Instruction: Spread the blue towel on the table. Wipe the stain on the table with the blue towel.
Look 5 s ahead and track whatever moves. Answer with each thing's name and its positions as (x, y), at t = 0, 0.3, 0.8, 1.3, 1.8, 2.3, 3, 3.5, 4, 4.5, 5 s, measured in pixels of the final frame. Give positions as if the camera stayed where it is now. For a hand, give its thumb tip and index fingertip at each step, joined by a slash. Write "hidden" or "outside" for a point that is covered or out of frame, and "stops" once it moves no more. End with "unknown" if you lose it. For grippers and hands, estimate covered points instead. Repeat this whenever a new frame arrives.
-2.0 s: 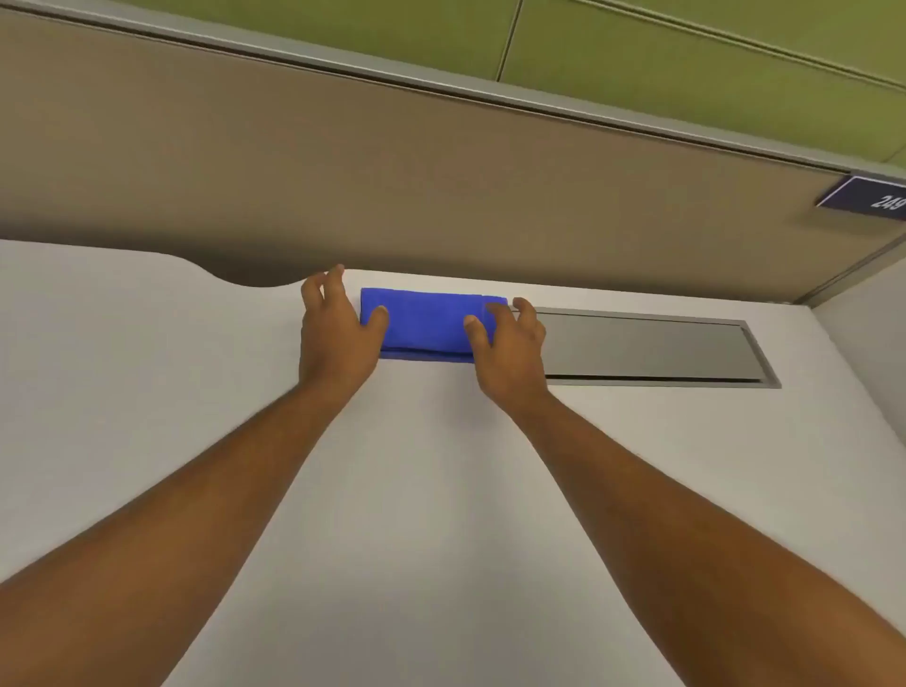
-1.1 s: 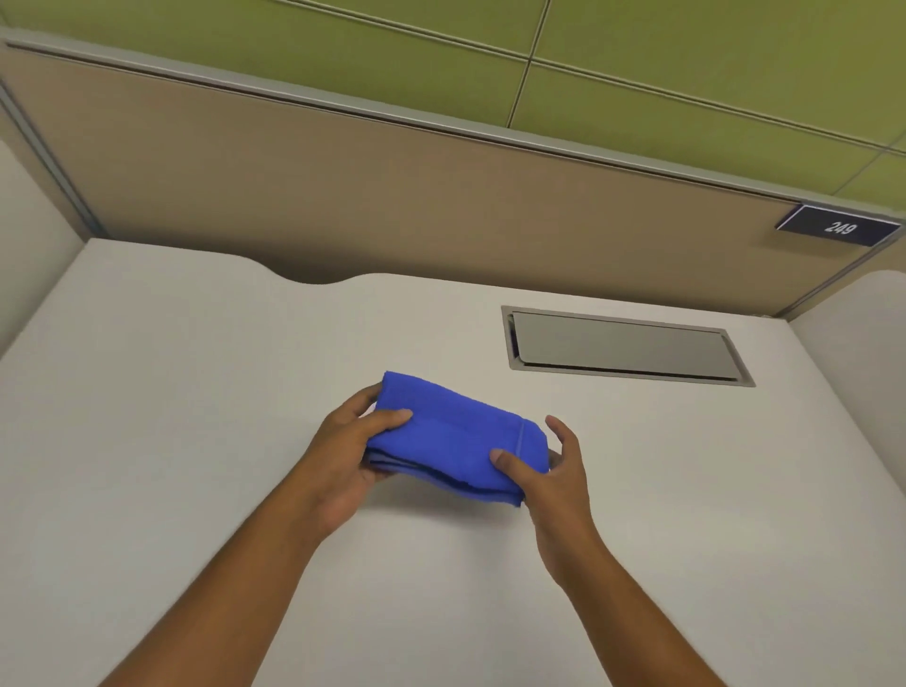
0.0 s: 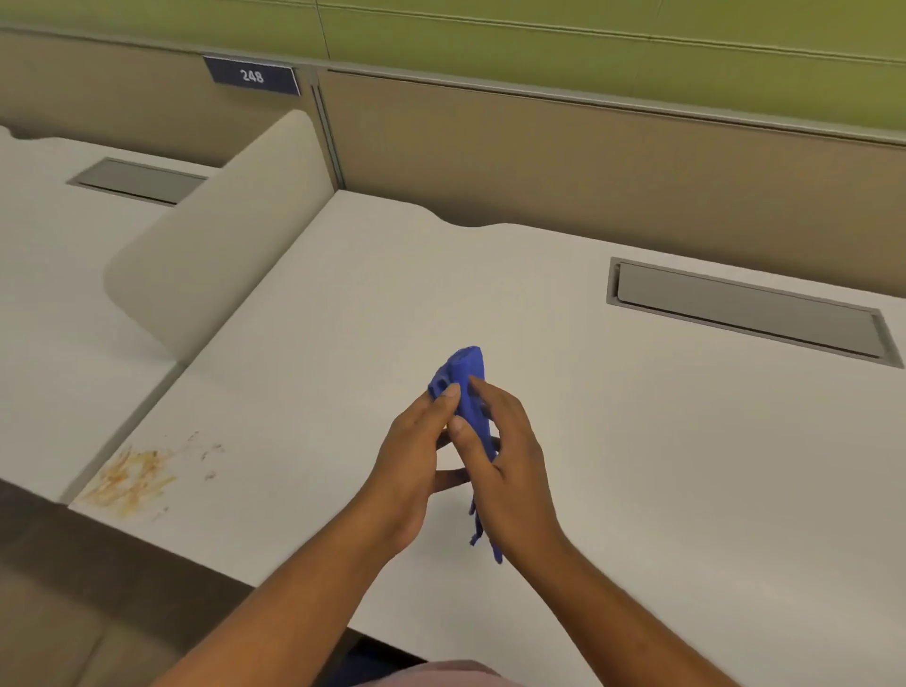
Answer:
blue towel: (469, 418) (399, 434) (257, 403) (240, 354) (281, 380) (288, 449) (229, 441) (259, 437) (189, 464) (180, 450) (182, 474)
left hand: (459, 388)/(484, 373) (378, 387)/(405, 379) (214, 359)/(243, 360) (183, 326)/(197, 310) (222, 415)/(240, 405) (212, 551)/(227, 494) (168, 553)/(174, 563) (178, 579)/(195, 572) (186, 581)/(205, 572) (188, 565)/(212, 557) (282, 520)/(274, 557)
right hand: (456, 417)/(466, 378) (384, 415)/(383, 382) (288, 361)/(271, 357) (296, 320)/(291, 316) (341, 412)/(321, 401) (360, 467)/(336, 478) (160, 468)/(171, 408) (213, 458)/(187, 438) (127, 489)/(119, 451) (114, 480)/(100, 453) (142, 522)/(106, 495)

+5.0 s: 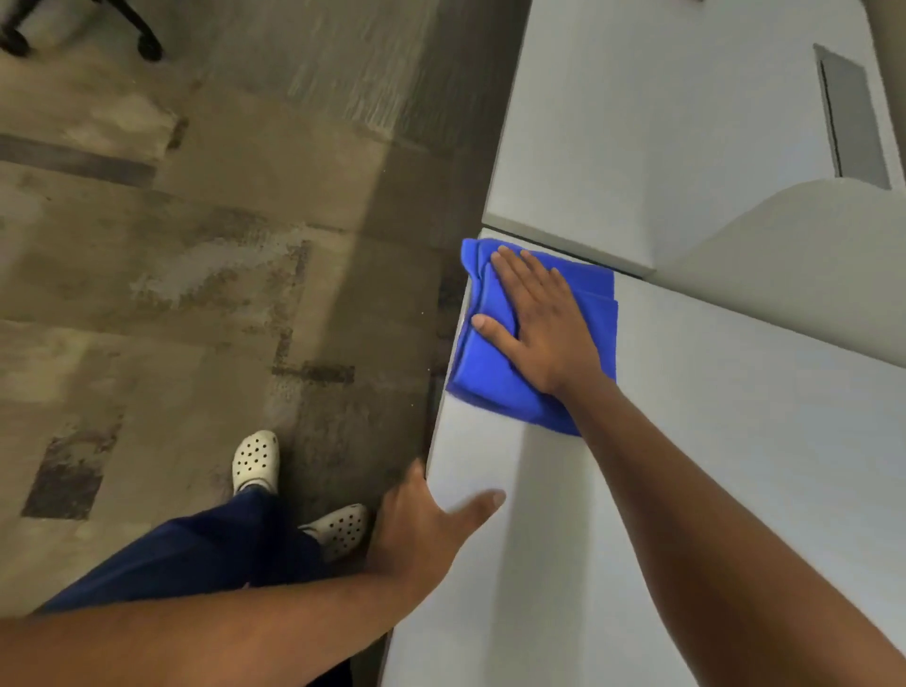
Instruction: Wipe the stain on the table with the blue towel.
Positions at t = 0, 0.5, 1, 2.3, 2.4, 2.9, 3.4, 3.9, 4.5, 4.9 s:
blue towel: (535, 334) (493, 356) (508, 305) (505, 297) (503, 293) (568, 322) (521, 288) (496, 332) (492, 331) (492, 287)
left hand: (505, 491)/(451, 462) (509, 494)/(451, 457) (506, 492)/(449, 463) (441, 559)/(496, 495) (438, 559)/(494, 497) (461, 512)/(500, 462) (451, 509)/(500, 463) (451, 507)/(499, 456) (445, 505)/(497, 455) (454, 496)/(504, 453)
right hand: (481, 313)/(501, 259) (434, 340)/(442, 282) (451, 280)/(470, 231) (444, 286)/(447, 248) (447, 264)/(450, 254) (532, 298)/(538, 256) (490, 230)/(491, 240) (446, 356)/(453, 346) (446, 365)/(452, 348) (445, 309)/(470, 303)

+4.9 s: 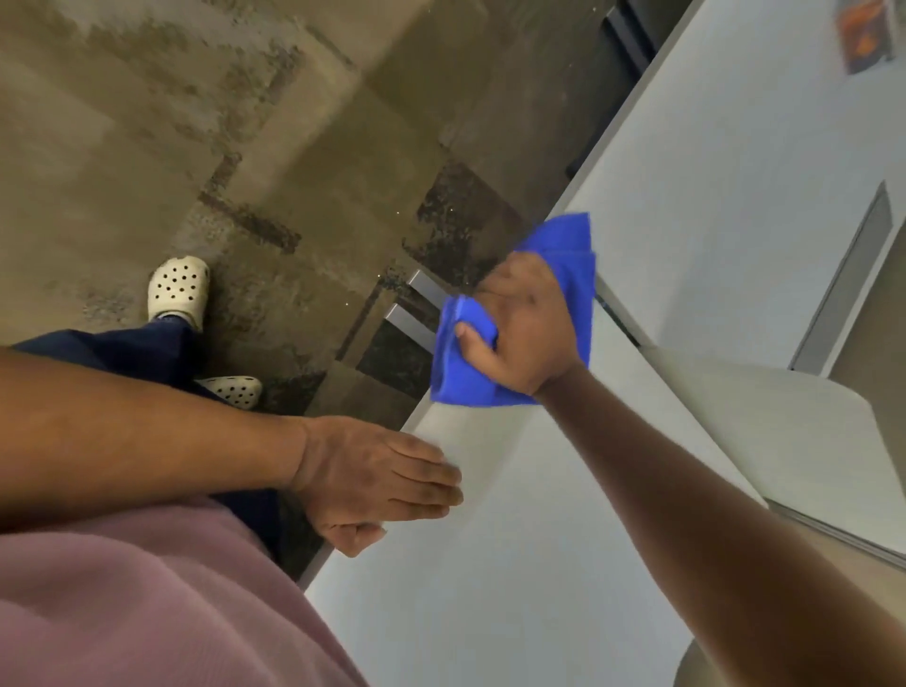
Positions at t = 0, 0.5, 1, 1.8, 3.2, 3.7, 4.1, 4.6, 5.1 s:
blue towel: (517, 316) (523, 311) (573, 356) (486, 378) (546, 385) (590, 408) (495, 386) (464, 484) (440, 526)
left hand: (392, 510)/(453, 482) (384, 512)/(446, 486) (388, 517)/(443, 490) (342, 572)/(406, 543) (339, 585)/(407, 544) (337, 582)/(407, 547) (336, 579)/(407, 550) (306, 484)/(369, 483) (365, 475)/(391, 489)
right hand: (461, 316)/(485, 314) (478, 283)/(494, 288) (569, 295)/(580, 294) (453, 342)/(515, 283) (538, 344)/(580, 315) (596, 365)/(629, 346) (459, 348)/(512, 306) (436, 435)/(502, 402) (326, 638)/(400, 564)

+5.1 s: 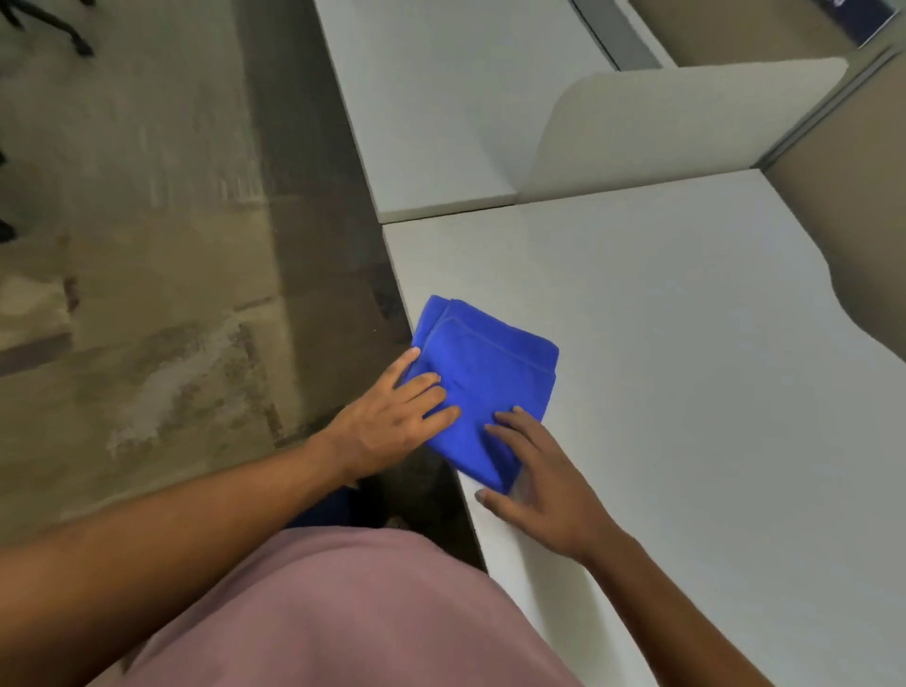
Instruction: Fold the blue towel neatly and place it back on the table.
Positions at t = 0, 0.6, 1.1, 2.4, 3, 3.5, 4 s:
blue towel: (481, 385) (526, 322) (525, 321) (531, 327) (622, 391) (802, 478) outside
left hand: (420, 408)/(443, 402) (495, 260)/(526, 250) (521, 268)/(543, 249) (514, 307)/(524, 275) (623, 326)/(631, 330) (788, 428)/(786, 385) outside
right hand: (479, 488)/(488, 426) (592, 346)/(596, 310) (600, 305)/(595, 299) (564, 350)/(593, 318) (688, 428)/(689, 433) (850, 539)/(881, 570) outside

